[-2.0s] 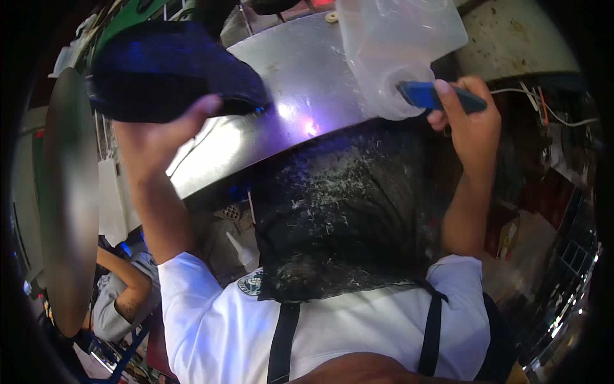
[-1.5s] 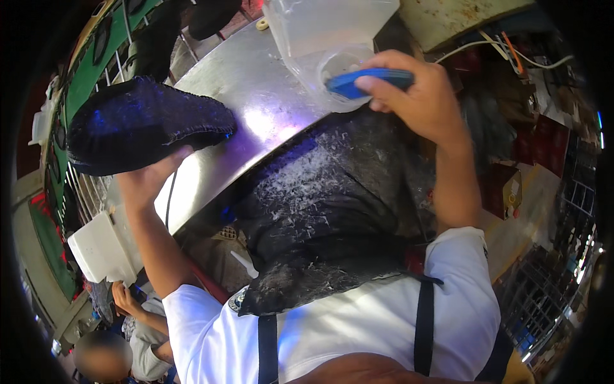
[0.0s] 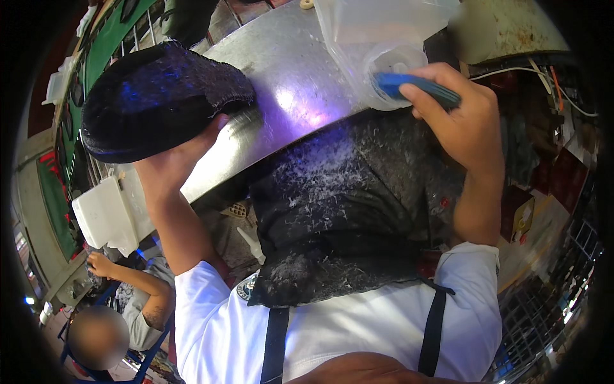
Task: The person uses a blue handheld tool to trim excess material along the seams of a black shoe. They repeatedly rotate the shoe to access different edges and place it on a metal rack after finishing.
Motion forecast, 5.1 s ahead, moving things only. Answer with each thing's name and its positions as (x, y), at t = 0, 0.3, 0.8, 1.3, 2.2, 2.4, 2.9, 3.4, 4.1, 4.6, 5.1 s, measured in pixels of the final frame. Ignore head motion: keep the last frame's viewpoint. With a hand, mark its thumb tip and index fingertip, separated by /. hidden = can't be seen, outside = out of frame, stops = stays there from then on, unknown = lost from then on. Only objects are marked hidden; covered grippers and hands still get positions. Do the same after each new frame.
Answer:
black mesh shoe: (163, 101) (164, 101) (164, 98) (163, 98) (174, 123) (192, 135) (244, 161) (251, 162) (250, 154) stops
blue-green handheld brush tool: (415, 88) (422, 74) (410, 70) (407, 92) (421, 77) (422, 89) (357, 155) (315, 197) (325, 147) (329, 116) (323, 125)
left hand: (223, 120)/(190, 91) (221, 119)/(190, 96) (225, 116)/(191, 92) (224, 114)/(193, 88) (216, 131)/(188, 94) (222, 128)/(198, 82) (230, 203)/(233, 172) (238, 209)/(237, 154) (236, 212)/(242, 190) (238, 216)/(245, 191) (236, 218)/(244, 167)
right hand: (406, 88)/(414, 75) (407, 69)/(423, 64) (398, 64)/(409, 59) (401, 92)/(412, 76) (418, 75)/(415, 64) (422, 91)/(418, 78) (390, 138)/(365, 136) (335, 211)/(315, 185) (326, 159)/(323, 136) (321, 122)/(322, 103) (319, 131)/(320, 106)

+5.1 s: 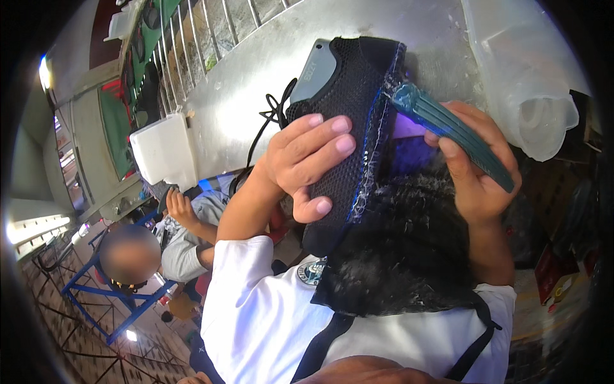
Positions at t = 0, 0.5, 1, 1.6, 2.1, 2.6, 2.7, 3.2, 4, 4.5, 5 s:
black mesh shoe: (352, 136) (355, 145) (358, 155) (365, 164) (377, 165) (406, 143) (415, 140) (462, 80) (401, 21) (386, 35) (372, 40)
blue-green handheld brush tool: (449, 132) (444, 193) (462, 194) (451, 247) (449, 285) (453, 330) (472, 336) (565, 319) (532, 142) hidden (541, 106)
left hand: (318, 203)/(343, 149) (329, 190)/(351, 129) (347, 167)/(352, 122) (360, 138)/(355, 127) (365, 121)/(372, 109) (382, 115)/(394, 69) (392, 118)/(407, 62) (411, 99)/outside (371, 115)/(426, 15) (360, 113)/(411, 17) (361, 90)/outside
right hand: (442, 138)/(451, 108) (448, 209)/(443, 184) (466, 212)/(463, 180) (444, 267)/(454, 226) (451, 301)/(461, 262) (454, 335)/(480, 315) (470, 340)/(501, 319) unknown

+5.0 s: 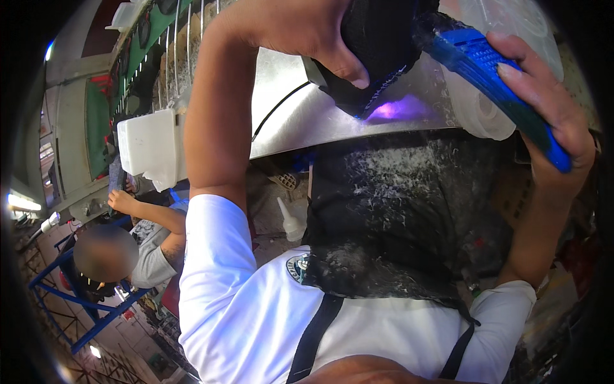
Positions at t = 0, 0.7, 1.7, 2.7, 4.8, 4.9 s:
black mesh shoe: (374, 50) (366, 47) (302, 37) (373, 119) (382, 138) (379, 137)
blue-green handheld brush tool: (494, 88) (446, 126) (513, 120) (462, 165) (514, 141) (498, 169)
left hand: (362, 85)/(408, 16) (349, 81)/(380, 12) (329, 114)/(286, 37) (353, 103)/(357, 21) (352, 153)/(370, 37) (353, 143)/(368, 34)
right hand: (514, 109)/(501, 70) (454, 137)/(447, 113) (514, 125)/(515, 107) (473, 194)/(466, 146) (512, 164)/(517, 119) (496, 185)/(505, 144)

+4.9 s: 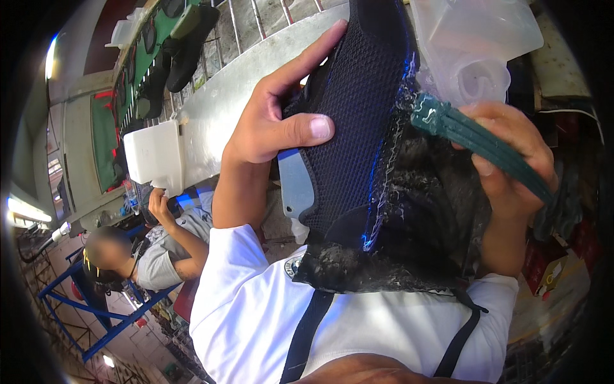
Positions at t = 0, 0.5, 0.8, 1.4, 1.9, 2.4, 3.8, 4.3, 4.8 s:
black mesh shoe: (355, 125) (344, 121) (338, 119) (332, 108) (340, 92) (348, 97) (361, 131) (361, 133) (362, 137)
blue-green handheld brush tool: (478, 142) (456, 177) (455, 175) (472, 186) (502, 133) (518, 54) (462, 39) (461, 58) (501, 101)
right hand: (479, 158)/(482, 115) (456, 195)/(459, 157) (456, 197)/(450, 158) (465, 204)/(472, 159) (509, 165)/(496, 110) (508, 124)/(469, 68) (482, 102)/(439, 59) (446, 91)/(396, 50) (437, 88)/(385, 43)

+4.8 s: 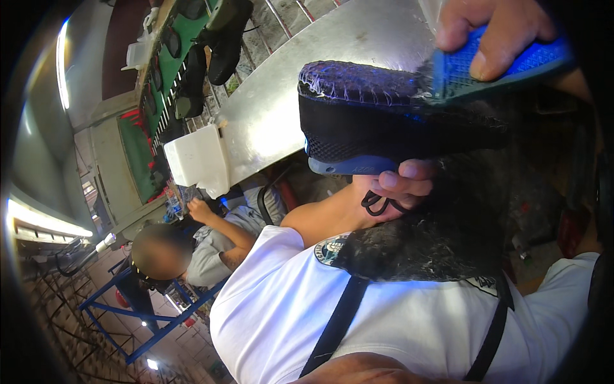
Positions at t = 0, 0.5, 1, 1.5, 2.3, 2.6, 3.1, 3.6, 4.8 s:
black mesh shoe: (393, 117) (364, 132) (376, 128) (248, 42) outside outside outside outside outside
blue-green handheld brush tool: (494, 67) (470, 115) (483, 49) (538, 80) (540, 81) (548, 90) (550, 95) (554, 110) (547, 98)
left hand: (399, 117)/(412, 163) (345, 119)/(400, 136) (298, 122)/(362, 82) (269, 61)/(256, 35) outside outside outside outside outside
right hand: (443, 66)/(398, 36) (485, 94)/(470, 69) (494, 59)/(482, 50) (560, 97)/(537, 68) (562, 101)/(537, 82) (568, 109)/(545, 93) (568, 111)/(543, 99) (572, 130)/(548, 110) (568, 125)/(547, 112)

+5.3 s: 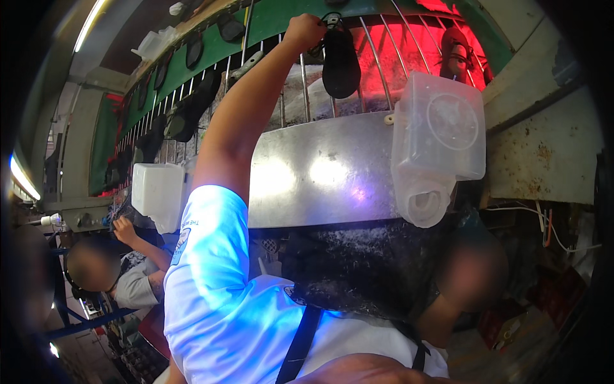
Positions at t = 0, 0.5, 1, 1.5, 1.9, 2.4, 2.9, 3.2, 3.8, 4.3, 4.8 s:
black mesh shoe: (340, 60) (344, 60) (348, 60) (348, 60) (351, 60) (355, 58) (363, 62) (350, 59) (327, 72) hidden hidden
blue-green handheld brush tool: (472, 228) (472, 229) (473, 227) (473, 225) (474, 224) (475, 227) (479, 235) (483, 224) (469, 216) (453, 220) (437, 208)
left hand: (322, 27)/(322, 30) (330, 29)/(332, 25) (339, 35)/(332, 31) (347, 23)/(346, 20) (357, 33)/(341, 33) (351, 24)/(345, 22) (345, 34)/(343, 35) (340, 39)/(335, 35) (300, 185)/(305, 172) (313, 187)/(319, 177) (388, 170)/(429, 155)

